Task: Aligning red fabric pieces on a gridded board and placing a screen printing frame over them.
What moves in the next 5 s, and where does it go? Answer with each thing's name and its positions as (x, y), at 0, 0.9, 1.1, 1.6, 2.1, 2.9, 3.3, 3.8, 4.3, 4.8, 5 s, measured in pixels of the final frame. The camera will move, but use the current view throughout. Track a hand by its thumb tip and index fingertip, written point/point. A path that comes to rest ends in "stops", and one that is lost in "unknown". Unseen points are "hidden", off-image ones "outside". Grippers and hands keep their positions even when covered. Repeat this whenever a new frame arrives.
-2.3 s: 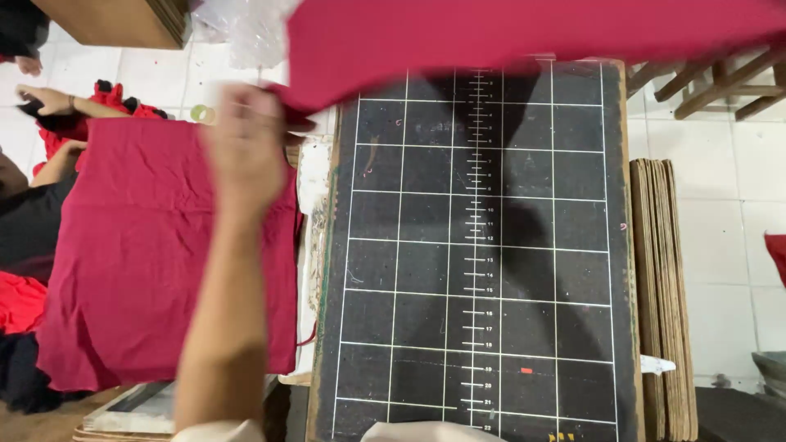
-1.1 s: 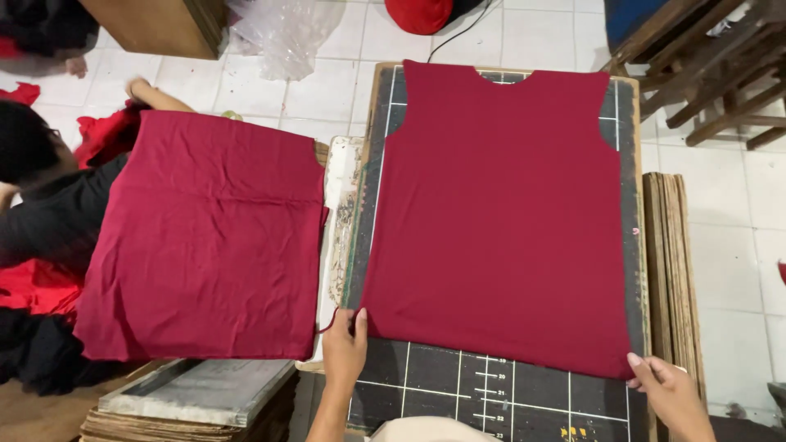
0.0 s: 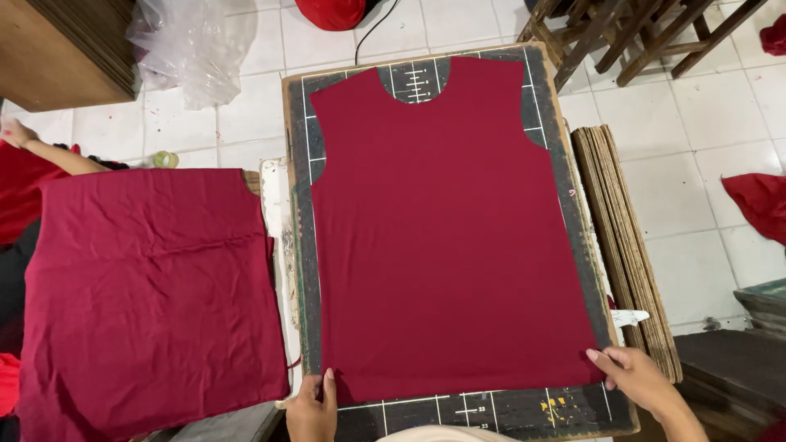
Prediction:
left hand: (330, 374)/(325, 389) (332, 386)/(325, 400) (325, 391)/(318, 396) (331, 412)/(327, 417) (448, 421)/(448, 379) (325, 295)/(319, 300) (316, 257)/(309, 256) (306, 394)/(300, 390) (400, 395)/(379, 359) (433, 389)/(393, 364) (457, 415)/(414, 402)
right hand: (589, 348)/(613, 378) (588, 361)/(617, 382) (595, 372)/(611, 394) (602, 409)/(604, 412) (466, 433)/(462, 388) (380, 291)/(370, 253) (324, 255)/(307, 229) outside/(330, 423) (501, 387)/(499, 344) (537, 280)/(541, 256) (632, 192)/(628, 188)

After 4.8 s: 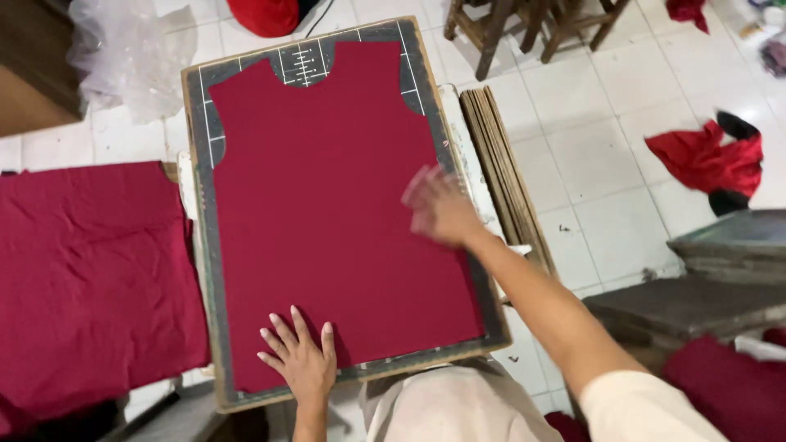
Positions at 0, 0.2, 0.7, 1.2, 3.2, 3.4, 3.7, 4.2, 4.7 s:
black gridded board with yellow and pink marks: hidden hidden hidden (571, 174) (351, 212) (334, 208) (327, 203) (316, 216) (316, 216)
left hand: (326, 323)/(290, 306) (348, 343)/(307, 336) (467, 291)/(445, 261) (571, 303)/(565, 269) (258, 343)/(250, 333) (241, 362)/(234, 335) (235, 361)/(223, 331) (226, 381)/(232, 363) (232, 375)/(241, 378)
right hand: (422, 221)/(423, 197) (503, 134)/(507, 133) (563, 269)/(551, 264) (572, 264)/(574, 273) (567, 316)/(559, 309) (559, 276)/(558, 288) (545, 263)/(550, 275) (537, 268)/(557, 280) (531, 277)/(532, 279)

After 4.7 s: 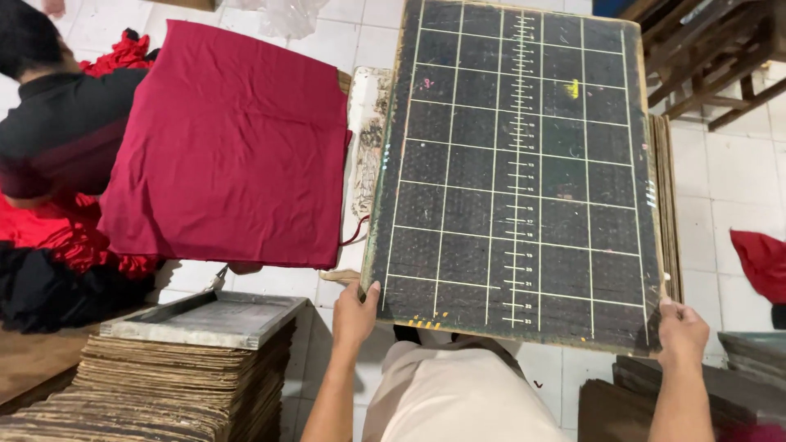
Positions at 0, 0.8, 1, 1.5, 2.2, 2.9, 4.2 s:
black gridded board with yellow and pink marks: (518, 166) (550, 164) (545, 175) (532, 177) (527, 144) stops
left hand: (375, 284)/(372, 292) (401, 333)/(364, 274) (395, 322)/(368, 278) (396, 320)/(366, 279) (325, 258)/(325, 258) (324, 247)/(325, 248) unknown
right hand: (667, 301)/(662, 304) (633, 359)/(669, 323) (634, 357)/(673, 325) (639, 333)/(646, 332) (625, 292)/(647, 303) (627, 298)/(639, 310) (632, 290)/(640, 307)

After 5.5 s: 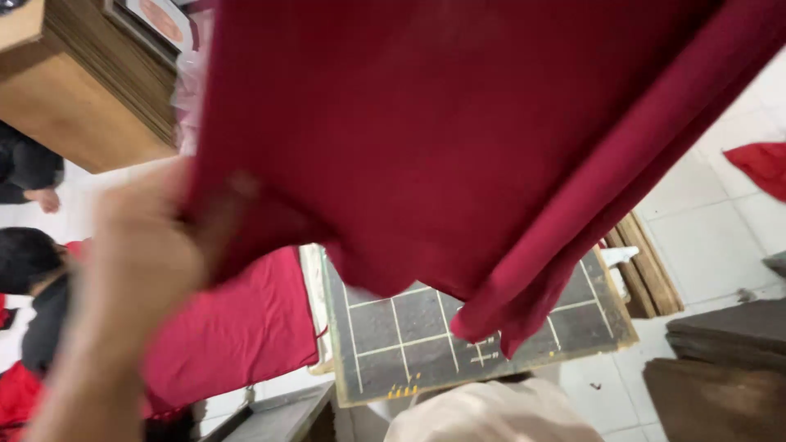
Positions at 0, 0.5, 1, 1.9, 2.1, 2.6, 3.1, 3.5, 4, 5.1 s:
dark red shirt fabric panel: (454, 123) (427, 66) (409, 29) (426, 164) (428, 181) (434, 179) (441, 196) (442, 204) (444, 207) (450, 214)

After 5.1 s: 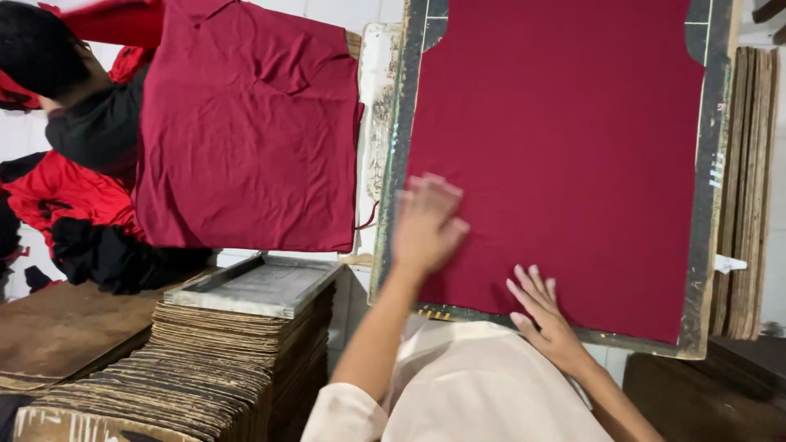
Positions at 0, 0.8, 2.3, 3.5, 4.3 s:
black gridded board with yellow smudge: hidden hidden hidden (764, 198) outside
left hand: (462, 226)/(456, 194) (510, 141)/(512, 103) (448, 280)/(421, 245) (564, 309)/(517, 278) outside
right hand: (517, 313)/(513, 277) (618, 171)/(629, 131) (542, 293)/(555, 252) (753, 317)/(748, 319) outside

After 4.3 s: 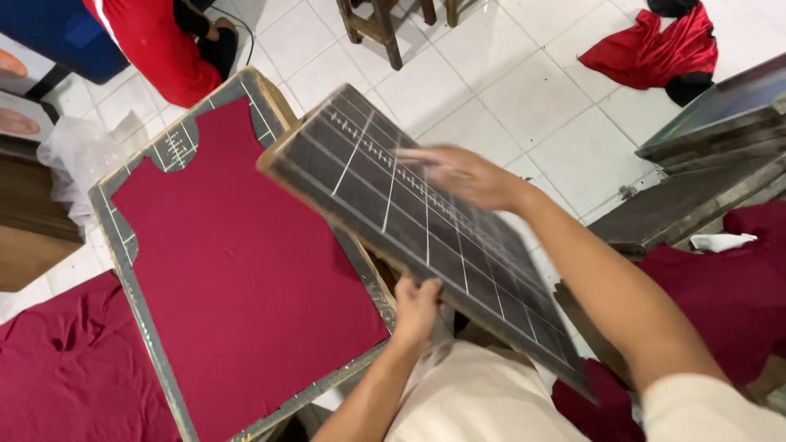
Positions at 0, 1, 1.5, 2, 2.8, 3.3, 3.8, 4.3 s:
black gridded board with yellow smudge: (436, 227) (346, 169) (196, 265) (220, 257) (209, 275) (207, 280) (211, 287) (205, 296)
left hand: (443, 282)/(440, 280) (203, 354)/(213, 348) (191, 416)/(198, 409) (188, 430)/(192, 418) outside/(170, 440) outside/(176, 438) outside/(172, 441) outside/(182, 439)
right hand: (434, 173)/(406, 156) (509, 248)/(540, 216) unknown

